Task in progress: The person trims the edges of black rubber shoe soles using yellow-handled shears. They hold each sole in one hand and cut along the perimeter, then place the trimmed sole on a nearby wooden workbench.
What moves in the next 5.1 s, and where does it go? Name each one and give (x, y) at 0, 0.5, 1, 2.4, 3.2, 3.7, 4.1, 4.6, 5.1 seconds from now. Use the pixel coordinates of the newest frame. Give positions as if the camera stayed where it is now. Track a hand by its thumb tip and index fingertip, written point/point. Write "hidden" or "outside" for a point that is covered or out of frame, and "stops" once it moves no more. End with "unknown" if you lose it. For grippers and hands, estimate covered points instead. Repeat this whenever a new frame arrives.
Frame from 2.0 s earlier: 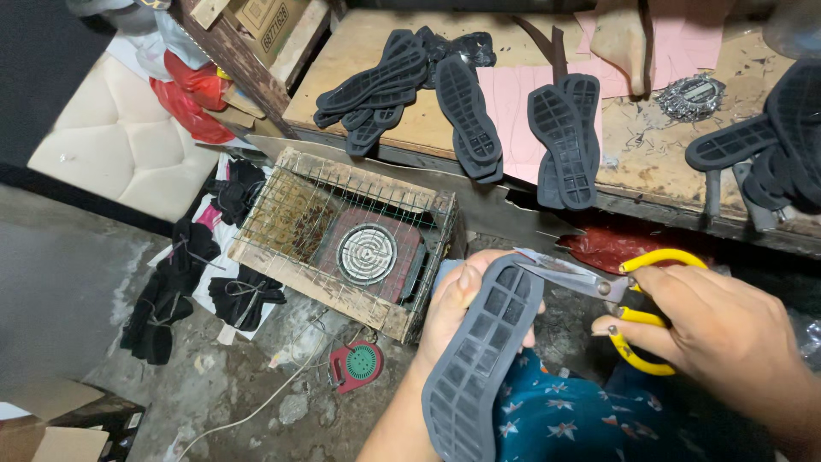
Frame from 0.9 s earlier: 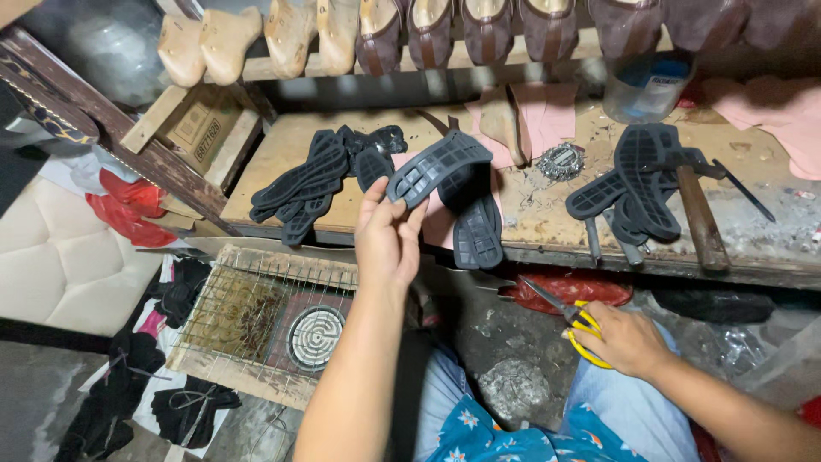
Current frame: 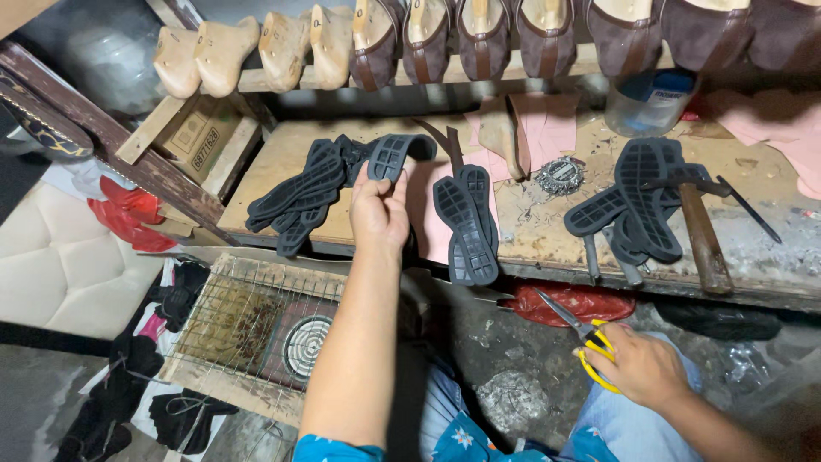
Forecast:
yellow-handled shears: (585, 332) (567, 329) (576, 336) (560, 367) (525, 388) (527, 388) (526, 383) (526, 382) (528, 392)
black rubber shoe sole: (399, 148) (412, 163) (425, 193) stops
black rubber shoe sole: (464, 228) (464, 228) (458, 233) (449, 369) (461, 381) (467, 389) (468, 389) (470, 390) (474, 399)
left hand: (385, 177)/(372, 149) (412, 177)/(378, 177) (494, 282)/(467, 252) (349, 337)/(365, 312) (424, 358)/(419, 319) (435, 366)/(430, 320) (438, 366)/(436, 320) (441, 365)/(436, 322) (445, 378)/(441, 329)
right hand: (581, 350)/(598, 327) (562, 347)/(584, 330) (573, 355)/(596, 341) (560, 407)/(537, 361) (534, 425)/(523, 370) (529, 427)/(531, 375) (528, 424)/(534, 365) (526, 424)/(532, 367) (532, 435)/(533, 381)

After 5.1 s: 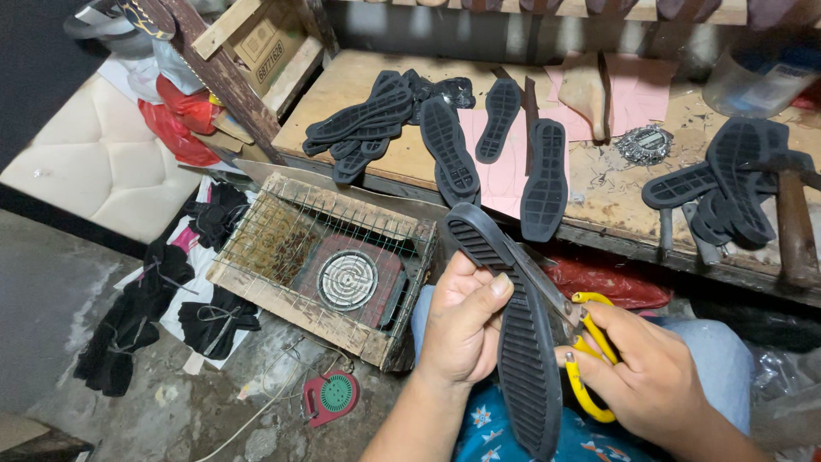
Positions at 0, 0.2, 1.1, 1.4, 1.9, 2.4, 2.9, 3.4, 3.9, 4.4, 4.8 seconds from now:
yellow-handled shears: (572, 321) (577, 321) (585, 323) (588, 340) (589, 358) (591, 367) (590, 378) (586, 373) (589, 373) (578, 369) (579, 373)
black rubber shoe sole: (517, 318) (518, 321) (535, 332) (502, 298) (471, 288) (465, 288) (458, 286) (468, 294) (469, 293) (481, 303) (483, 303)
left hand: (504, 284)/(507, 241) (504, 286)/(506, 245) (521, 299)/(525, 265) (476, 270)/(465, 238) (476, 294)/(457, 247) (467, 291)/(449, 247) (463, 296)/(439, 247) (478, 310)/(455, 254) (480, 307)/(459, 252) (490, 319)/(474, 261) (490, 322)/(477, 260)
right hand: (568, 359)/(580, 311) (575, 354)/(587, 312) (588, 356)/(592, 317) (572, 374)/(565, 336) (583, 412)/(599, 340) (581, 411)/(599, 351) (586, 424)/(597, 368) (579, 426)/(591, 366) (588, 422)/(598, 362) (576, 415)/(588, 353) (575, 419)/(588, 357)

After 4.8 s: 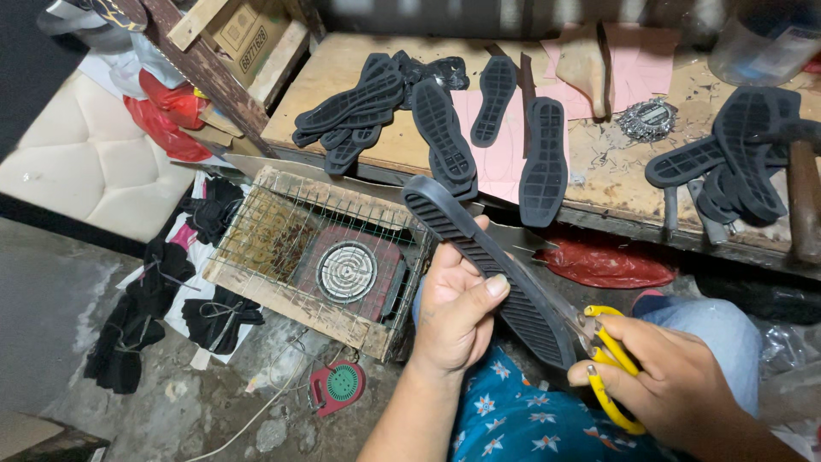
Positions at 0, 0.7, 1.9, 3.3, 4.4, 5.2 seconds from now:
yellow-handled shears: (589, 334) (596, 320) (616, 324) (633, 306) (608, 323) (605, 328)
black rubber shoe sole: (493, 266) (530, 308) (541, 305) (582, 319) (445, 217) (441, 226)
left hand: (501, 284)/(484, 224) (512, 289)/(511, 254) (536, 303)/(537, 262) (587, 337)/(597, 267) (463, 238)/(462, 219) (465, 246)/(473, 234)
right hand: (587, 377)/(598, 317) (580, 369)/(605, 304) (605, 373)/(622, 316) (605, 336)/(613, 287) (604, 380)/(620, 314) (606, 386)/(614, 329)

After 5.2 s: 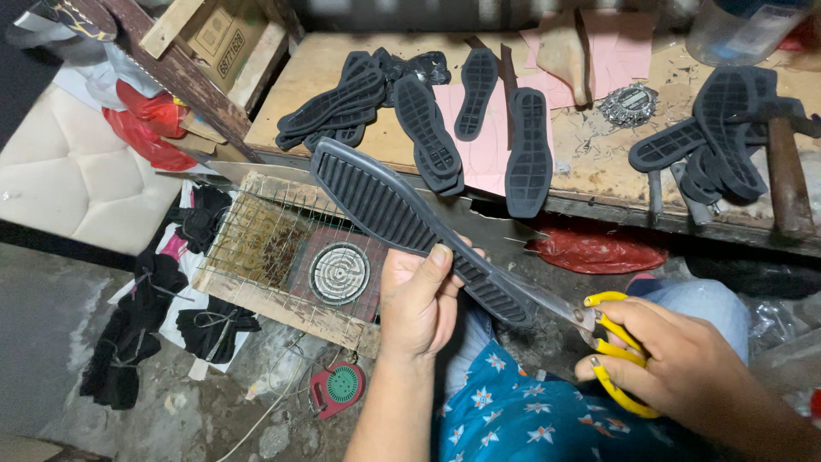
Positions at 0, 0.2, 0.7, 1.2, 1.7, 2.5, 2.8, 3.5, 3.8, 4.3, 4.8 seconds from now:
yellow-handled shears: (589, 322) (584, 318) (588, 326) (596, 319) (599, 316) (594, 321) (597, 324) (578, 303) (572, 301) (577, 305) (615, 322)
black rubber shoe sole: (418, 231) (426, 234) (433, 234) (408, 246) (418, 245) (413, 250) (403, 249) (433, 254) (436, 260) (440, 260) (452, 257)
left hand: (442, 250)/(450, 237) (453, 254)/(464, 243) (465, 268)/(466, 243) (444, 258)/(449, 242) (447, 257)/(450, 240) (451, 265)/(456, 247) (448, 268)/(454, 249) (430, 261)/(439, 243) (438, 265)/(450, 249) (441, 266)/(444, 251) (455, 263)/(459, 243)
right hand: (592, 380)/(598, 322) (586, 374)/(596, 314) (593, 386)/(604, 333) (586, 379)/(603, 317) (589, 371)/(608, 305) (585, 376)/(601, 309) (584, 381)/(604, 313) (563, 354)/(588, 282) (552, 352)/(578, 289) (557, 354)/(585, 290) (570, 353)/(592, 289)

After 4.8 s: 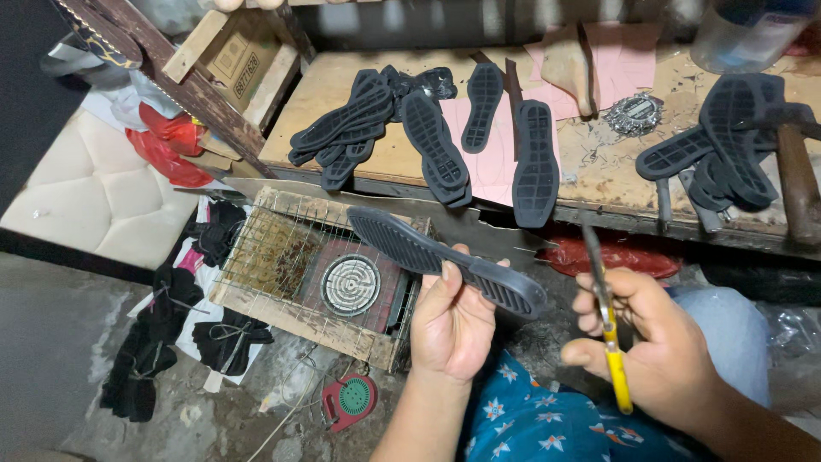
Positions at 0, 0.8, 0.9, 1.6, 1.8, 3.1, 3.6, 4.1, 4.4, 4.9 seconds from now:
yellow-handled shears: (608, 323) (631, 300) (627, 295) (623, 268) (617, 259) (619, 310) (617, 314) (628, 313) (646, 294) (612, 277)
black rubber shoe sole: (445, 261) (562, 317) (561, 316) (568, 320) (552, 293) (501, 263) (456, 252) (456, 255) (512, 270) (519, 305)
left hand: (448, 266)/(452, 247) (569, 355)/(560, 285) (569, 355)/(557, 287) (564, 342)/(574, 287) (547, 312)/(548, 263) (515, 291)/(492, 243) (509, 291)/(492, 249) (507, 292)/(495, 250) (521, 295)/(487, 221) (483, 278)/(500, 217)
right hand: (564, 354)/(585, 291) (583, 344)/(598, 289) (582, 339)/(594, 288) (591, 305)/(590, 277) (598, 285)/(589, 256) (610, 361)/(634, 302) (613, 369)/(639, 311) (625, 363)/(652, 310) (625, 344)/(653, 279) (609, 325)/(636, 263)

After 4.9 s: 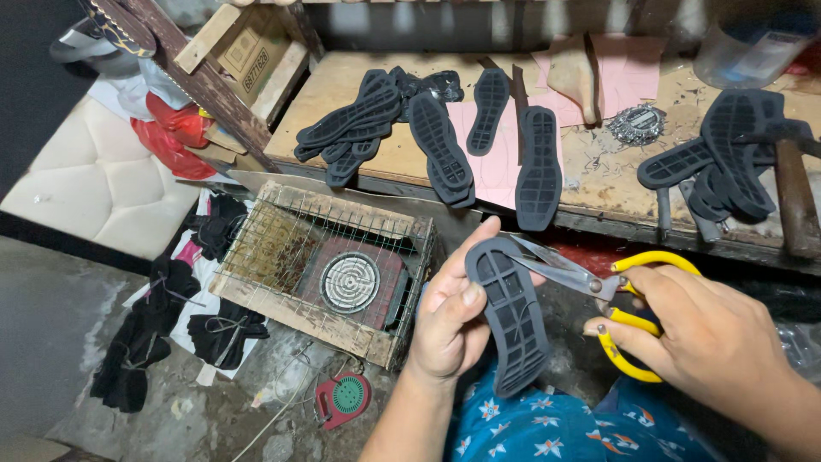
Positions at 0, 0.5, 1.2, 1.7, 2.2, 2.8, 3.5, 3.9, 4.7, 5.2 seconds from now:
yellow-handled shears: (605, 290) (611, 299) (618, 311) (624, 314) (633, 298) (602, 311) (578, 353) (584, 361) (586, 367) (583, 361)
black rubber shoe sole: (512, 314) (515, 338) (490, 370) (495, 373) (526, 308) (533, 269) (465, 251) (462, 269) (473, 288) (480, 286)
left hand: (477, 286)/(497, 226) (481, 298)/(515, 249) (468, 301)/(534, 286) (478, 304)/(543, 298) (550, 331)/(528, 251) (486, 293)/(515, 280) (491, 285)/(485, 249) (491, 294)/(495, 278) (501, 304)/(507, 290) (504, 306)/(514, 291)
right hand: (600, 338)/(630, 278) (607, 347)/(633, 292) (612, 358)/(642, 302) (615, 361)/(646, 303) (626, 328)/(607, 305) (576, 357)/(573, 317) (586, 395)/(583, 342) (596, 403)/(596, 377) (577, 413)/(595, 368) (587, 404)/(590, 349)

